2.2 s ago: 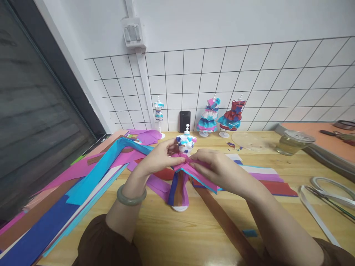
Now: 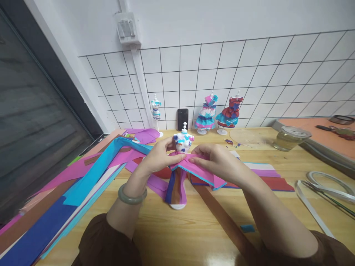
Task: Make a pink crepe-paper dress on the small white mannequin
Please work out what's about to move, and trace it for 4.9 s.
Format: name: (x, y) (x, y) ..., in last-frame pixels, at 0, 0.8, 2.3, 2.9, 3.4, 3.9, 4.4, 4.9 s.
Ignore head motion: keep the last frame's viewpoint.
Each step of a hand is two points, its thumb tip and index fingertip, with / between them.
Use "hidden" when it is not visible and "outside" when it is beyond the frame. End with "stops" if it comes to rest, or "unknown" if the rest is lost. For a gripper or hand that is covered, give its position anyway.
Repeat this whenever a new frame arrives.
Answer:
small white mannequin with striped paper dress: (183, 145) (172, 136) (183, 146) stops
pink crepe-paper skirt with blue edge: (193, 168) (176, 154) (190, 172) (192, 172) (189, 169) stops
left hand: (187, 156)/(185, 145) (178, 142)/(176, 134) (185, 160)/(189, 142) (185, 157)/(188, 142) (183, 157)/(186, 140) (184, 160)/(188, 141) (184, 159)/(188, 141) (187, 158)/(191, 143)
right hand: (192, 159)/(195, 162) (180, 167)/(178, 173) (184, 160)/(193, 165) (185, 158)/(197, 165) (188, 158)/(182, 160) (187, 156)/(189, 160) (186, 155)/(190, 157) (187, 155)/(191, 157)

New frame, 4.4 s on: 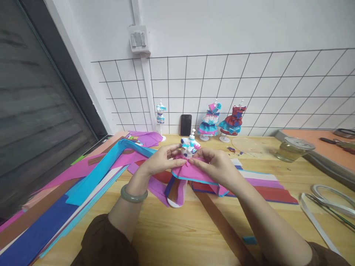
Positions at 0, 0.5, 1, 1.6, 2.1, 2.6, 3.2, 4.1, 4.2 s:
left hand: (188, 164)/(192, 147) (191, 163)/(195, 149) (191, 160)/(186, 149) (189, 157)/(185, 150) (192, 159)/(188, 160) (191, 157)/(189, 154) (192, 156)/(188, 150) (188, 155)/(175, 129) (188, 155)/(175, 128)
right hand: (190, 160)/(193, 163) (190, 161)/(195, 163) (192, 158)/(195, 162) (191, 157)/(196, 161) (192, 156)/(196, 160) stops

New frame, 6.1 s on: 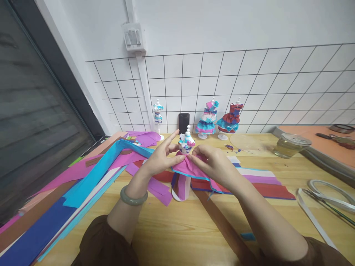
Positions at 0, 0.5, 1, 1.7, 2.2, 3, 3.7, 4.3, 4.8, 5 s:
small white mannequin with striped paper dress: (186, 146) (186, 146) (186, 146) (184, 147) (185, 147) (186, 147) (185, 146) (182, 144) (168, 136) (165, 135)
pink crepe-paper skirt with blue edge: (191, 168) (191, 168) (192, 170) (192, 172) (192, 172) (193, 171) (193, 170) (193, 168) (177, 151) (174, 150)
thin blue paper strip: (211, 190) (211, 190) (211, 190) (211, 190) (211, 190) (211, 190) (211, 190) (211, 190) (189, 169) (188, 172)
left hand: (185, 158)/(178, 130) (186, 157)/(179, 130) (185, 157)/(181, 132) (183, 157)/(187, 141) (183, 158)/(186, 136) (185, 159)/(191, 141) (185, 156)/(184, 135) (183, 152)/(182, 134) (171, 142)/(167, 132) (169, 141)/(162, 131)
right hand: (191, 156)/(195, 161) (191, 157)/(193, 162) (189, 157)/(192, 162) (189, 160)/(191, 165) (189, 159)/(186, 163) (188, 157)/(191, 162) (188, 157)/(187, 160) (188, 155)/(190, 162) (190, 156)/(197, 164) (186, 166)/(195, 178)

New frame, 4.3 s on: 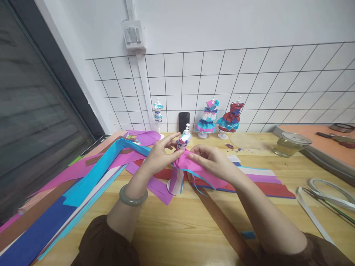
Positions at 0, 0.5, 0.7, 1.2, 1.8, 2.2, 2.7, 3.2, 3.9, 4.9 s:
small white mannequin with striped paper dress: (183, 143) (168, 135) (165, 134) (164, 134) (163, 132) (183, 142) (176, 138) (175, 141) (173, 137) (184, 145)
pink crepe-paper skirt with blue edge: (194, 167) (177, 150) (174, 149) (173, 148) (171, 149) (187, 163) (180, 154) (180, 155) (180, 154) (188, 172)
thin blue paper strip: (196, 186) (190, 168) (189, 171) (184, 168) (193, 201) (179, 212) stops
left hand: (184, 151)/(182, 133) (172, 141)/(167, 131) (169, 140)/(163, 130) (167, 140)/(161, 130) (166, 139)/(161, 128) (183, 152)/(183, 136) (179, 144)/(174, 134) (177, 148)/(174, 140) (177, 143)/(173, 136) (183, 155)/(186, 140)
right hand: (189, 154)/(191, 161) (191, 154)/(198, 163) (187, 165)/(196, 177) (186, 164)/(191, 173) (197, 200)/(204, 206) (200, 147)/(201, 153) (185, 169)/(182, 162) (184, 166)/(182, 167) (186, 169)/(180, 171) (189, 167)/(194, 174)

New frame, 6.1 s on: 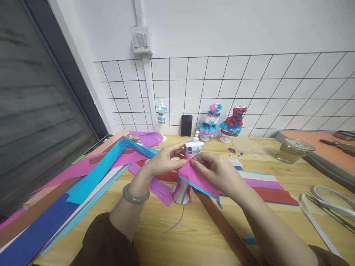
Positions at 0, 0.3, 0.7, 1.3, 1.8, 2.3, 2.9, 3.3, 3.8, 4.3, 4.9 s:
small white mannequin with striped paper dress: (193, 150) (192, 150) (193, 151) (194, 150) (193, 148) (192, 149) (190, 148) (192, 148) (192, 148) (189, 144) (178, 148)
pink crepe-paper skirt with blue edge: (195, 177) (195, 176) (195, 178) (195, 176) (192, 170) (194, 171) (194, 171) (196, 172) (197, 172) (194, 169) (187, 163)
left hand: (190, 162)/(195, 147) (190, 160)/(194, 145) (189, 161)/(194, 147) (189, 163)/(197, 150) (190, 162)/(195, 146) (193, 159)/(194, 148) (190, 156)/(193, 147) (191, 156)/(195, 145) (193, 156)/(195, 148) (189, 153)/(190, 145) (183, 153)/(183, 150)
right hand: (194, 161)/(194, 168) (196, 162)/(191, 165) (195, 163)/(193, 169) (195, 163)/(191, 167) (194, 160)/(195, 164) (192, 158)/(199, 164) (193, 158)/(193, 161) (193, 158)/(196, 162) (194, 157)/(197, 163) (193, 157)/(191, 156) (190, 168)/(184, 157)

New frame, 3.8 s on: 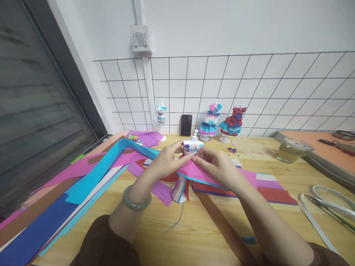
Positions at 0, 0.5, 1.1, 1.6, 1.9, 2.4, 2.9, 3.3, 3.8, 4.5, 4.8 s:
small white mannequin with striped paper dress: (192, 148) (189, 144) (178, 148) (178, 149) (172, 142) (181, 144) (199, 152) (216, 140) (223, 136) (219, 138) (219, 137)
pink crepe-paper skirt with blue edge: (197, 172) (194, 168) (187, 162) (181, 164) (186, 156) (191, 163) (206, 177) (211, 160) (217, 157) (214, 159) (214, 159)
left hand: (193, 156)/(195, 147) (189, 153)/(190, 145) (183, 153)/(183, 150) (182, 155)/(182, 152) (176, 147)/(175, 144) (183, 152)/(183, 147) (203, 165)/(196, 140) (199, 155)/(193, 137) (203, 165)/(209, 163) (201, 164)/(204, 166) (200, 165)/(206, 165)
right hand: (194, 157)/(197, 162) (193, 157)/(191, 156) (190, 168)/(184, 157) (192, 164)/(183, 160) (200, 159)/(191, 154) (198, 151)/(197, 143) (198, 152)/(200, 137) (222, 134)/(217, 128) (233, 129)/(225, 126) (229, 131)/(220, 128) (230, 131)/(222, 128)

